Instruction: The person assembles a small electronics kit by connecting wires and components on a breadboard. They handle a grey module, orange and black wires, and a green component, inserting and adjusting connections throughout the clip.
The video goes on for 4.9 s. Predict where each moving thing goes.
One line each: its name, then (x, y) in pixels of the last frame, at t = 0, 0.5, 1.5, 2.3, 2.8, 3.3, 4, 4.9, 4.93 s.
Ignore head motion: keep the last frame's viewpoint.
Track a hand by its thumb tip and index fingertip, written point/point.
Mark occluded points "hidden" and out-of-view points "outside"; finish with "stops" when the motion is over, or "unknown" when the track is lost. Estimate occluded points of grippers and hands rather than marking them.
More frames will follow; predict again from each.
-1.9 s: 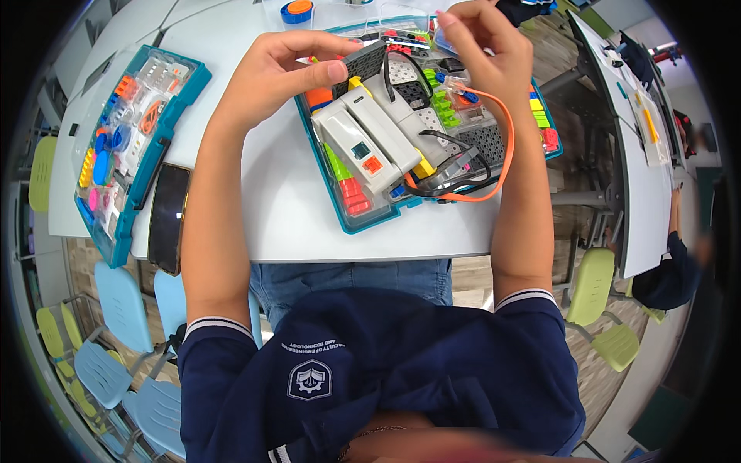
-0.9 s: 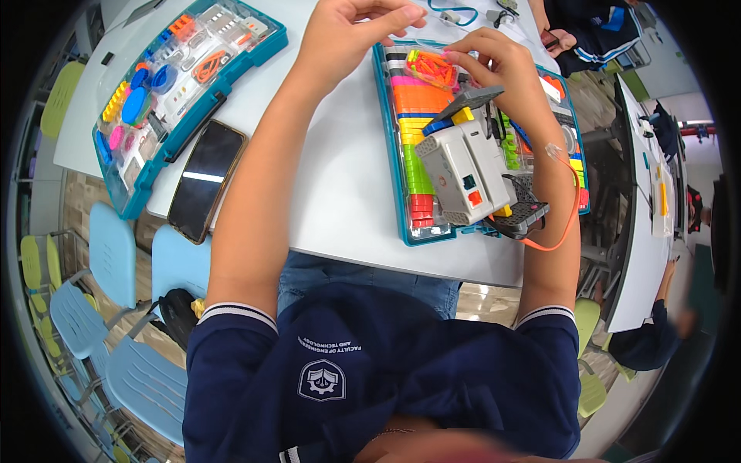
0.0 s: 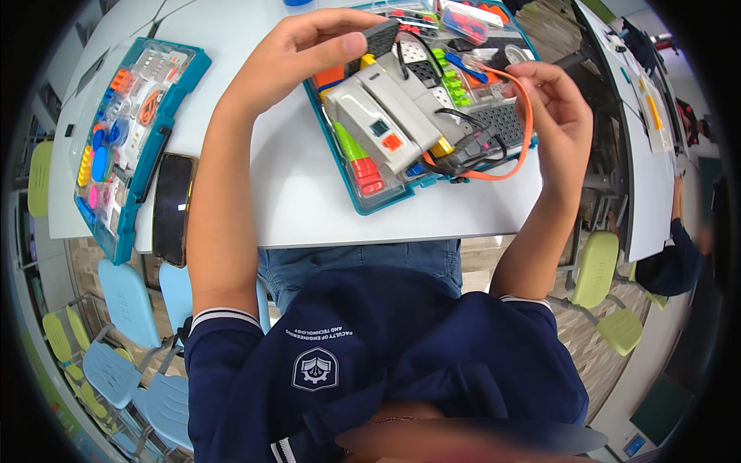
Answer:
grey controller module with orange cable: (377, 118) (377, 118) (377, 118) (377, 118) (377, 118) (377, 118) (386, 80) (405, 12) (407, 14)
grey chassis with yellow and blue connectors: (428, 102) (428, 111) (422, 107) (423, 92) (423, 92) (423, 92) (444, 71) (391, 87) (389, 91)
left hand: (356, 48)/(377, 30) (420, 151)/(446, 90) (451, 105)/(457, 92) (330, 20)/(331, 15) (325, 15)/(326, 6) (374, 87)/outside (387, 110)/outside (351, 54)/outside (347, 57)/outside
right hand: (520, 81)/(514, 67) (475, 130)/(470, 110) (466, 112)/(469, 99) (492, 43)/(487, 30) (489, 42)/(484, 34) (551, 103)/(508, 70) (434, 141)/(504, 65) outside/(471, 31) outside/(480, 32)

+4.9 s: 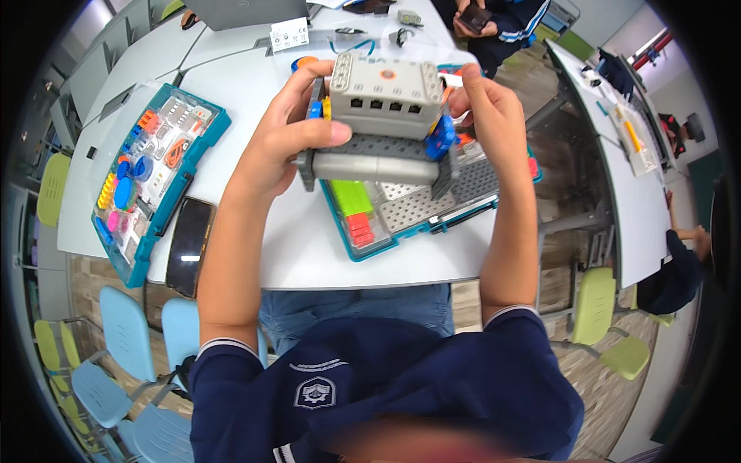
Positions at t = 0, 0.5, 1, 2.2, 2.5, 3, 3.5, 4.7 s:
grey controller module with orange cable: (386, 95) (373, 97) (402, 69) (387, 117) (385, 118) (391, 109) (391, 113) (443, 78)
grey chassis with yellow and blue connectors: (375, 157) (345, 163) (365, 80) (342, 111) (341, 110) (343, 103) (343, 102) (234, 86)
left hand: (342, 132)/(349, 71) (319, 110)/(332, 66) (303, 62)/(280, 34) (388, 106)/(374, 87) (386, 109)/(368, 86) (386, 103)/(359, 83) (386, 104)/(362, 78) (217, 62)/(220, 59)
right hand: (463, 63)/(451, 99) (359, 136)/(365, 63) (405, 61)/(395, 62) (388, 88)/(383, 71) (392, 93)/(385, 70) (388, 89)/(400, 63) (395, 91)/(393, 68) (483, 52)/(449, 44)

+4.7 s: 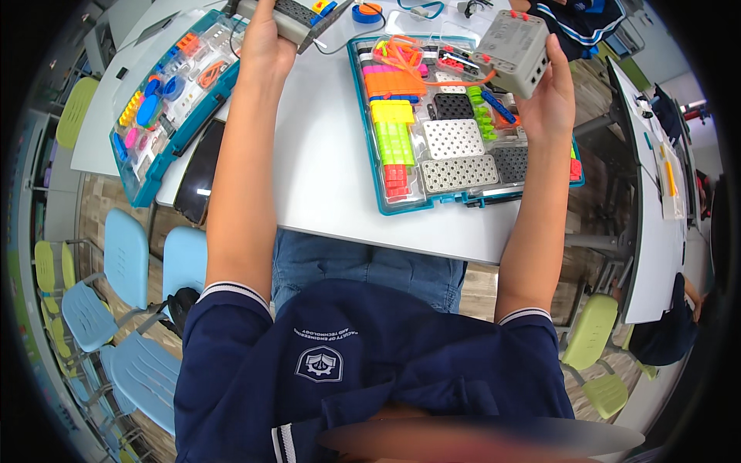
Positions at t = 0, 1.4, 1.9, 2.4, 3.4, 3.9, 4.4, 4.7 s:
grey controller module with orange cable: (512, 52) (466, 105) (448, 103) (426, 100) stops
grey chassis with yellow and blue connectors: (287, 16) (289, 29) (299, 27) (303, 25) (311, 22) (328, 23) stops
left hand: outside (263, 7)/(272, 0) (272, 4)/outside outside outside outside outside outside
right hand: (556, 41)/(521, 24) (458, 71)/(460, 79) (400, 95)/(401, 85) (396, 31)/(402, 30) (328, 1)/(337, 2) (339, 12)/(347, 14) stops

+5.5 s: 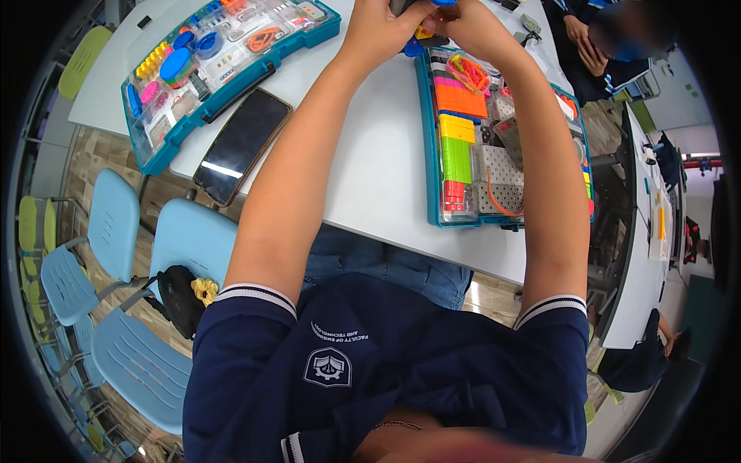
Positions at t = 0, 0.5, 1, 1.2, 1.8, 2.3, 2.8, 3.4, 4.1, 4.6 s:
grey chassis with yellow and blue connectors: (417, 21) (414, 18) (407, 13) (395, 19) (377, 19) (368, 9) (366, 12) (370, 9) (368, 15) (370, 17)
left hand: (421, 4)/outside outside outside outside outside outside outside outside stops
right hand: (425, 24)/(425, 11) (434, 12)/(436, 7) (434, 17)/(437, 16) (485, 40)/(492, 40) (547, 70)/(543, 73) (598, 389)/(482, 427) (578, 400)/(461, 439) (601, 393)/(506, 431) (636, 408)/(570, 449) (622, 411)/(556, 446)

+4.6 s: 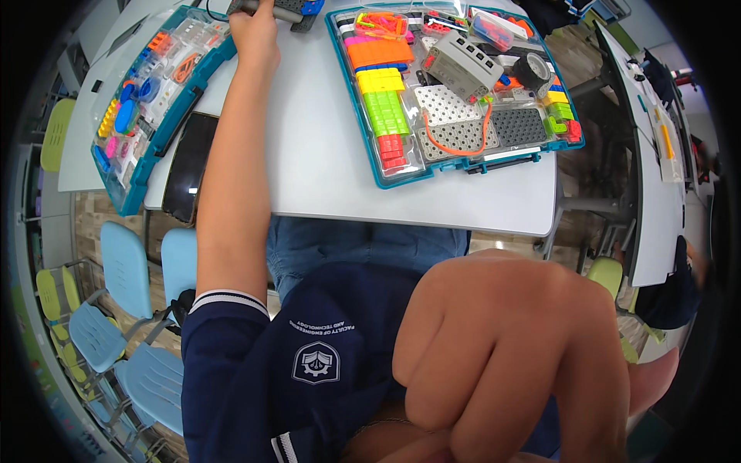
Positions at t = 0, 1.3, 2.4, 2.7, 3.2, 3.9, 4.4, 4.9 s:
grey controller module with orange cable: (462, 65) (462, 65) (508, 32) (471, 33) (458, 35) (423, 22) (419, 14) outside
left hand: outside outside/(266, 1) outside (449, 46)/(430, 52) (458, 51)/(443, 23) (447, 31)/(420, 11) (456, 36)/outside outside
right hand: (640, 403)/outside (575, 176)/(483, 123) (512, 32)/(529, 4) (470, 48)/(502, 1) (485, 28)/(476, 15) (457, 49)/(467, 63) (462, 37)/(463, 66) outside/(404, 9)

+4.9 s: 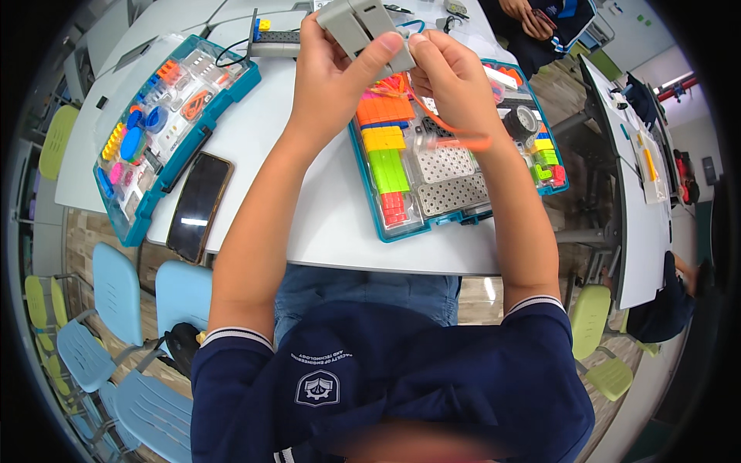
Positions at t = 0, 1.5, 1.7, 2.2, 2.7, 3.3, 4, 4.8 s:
grey controller module with orange cable: (365, 32) (349, 43) (351, 43) (348, 42) (340, 41) (354, 46) (386, 81) (384, 58)
left hand: (387, 41)/(352, 15) (347, 36)/(363, 36) (350, 41)/(369, 42) (345, 30)/(357, 35) (340, 25)/(352, 29) (355, 29)/(363, 35) (403, 64)/(407, 68) (417, 76)/(382, 33)
right hand: (412, 39)/(411, 70) (382, 66)/(388, 64) (382, 71)/(385, 65) (389, 74)/(395, 69) (386, 68)/(391, 60) (398, 72)/(397, 63) (422, 49)/(422, 38) (416, 44)/(416, 64)

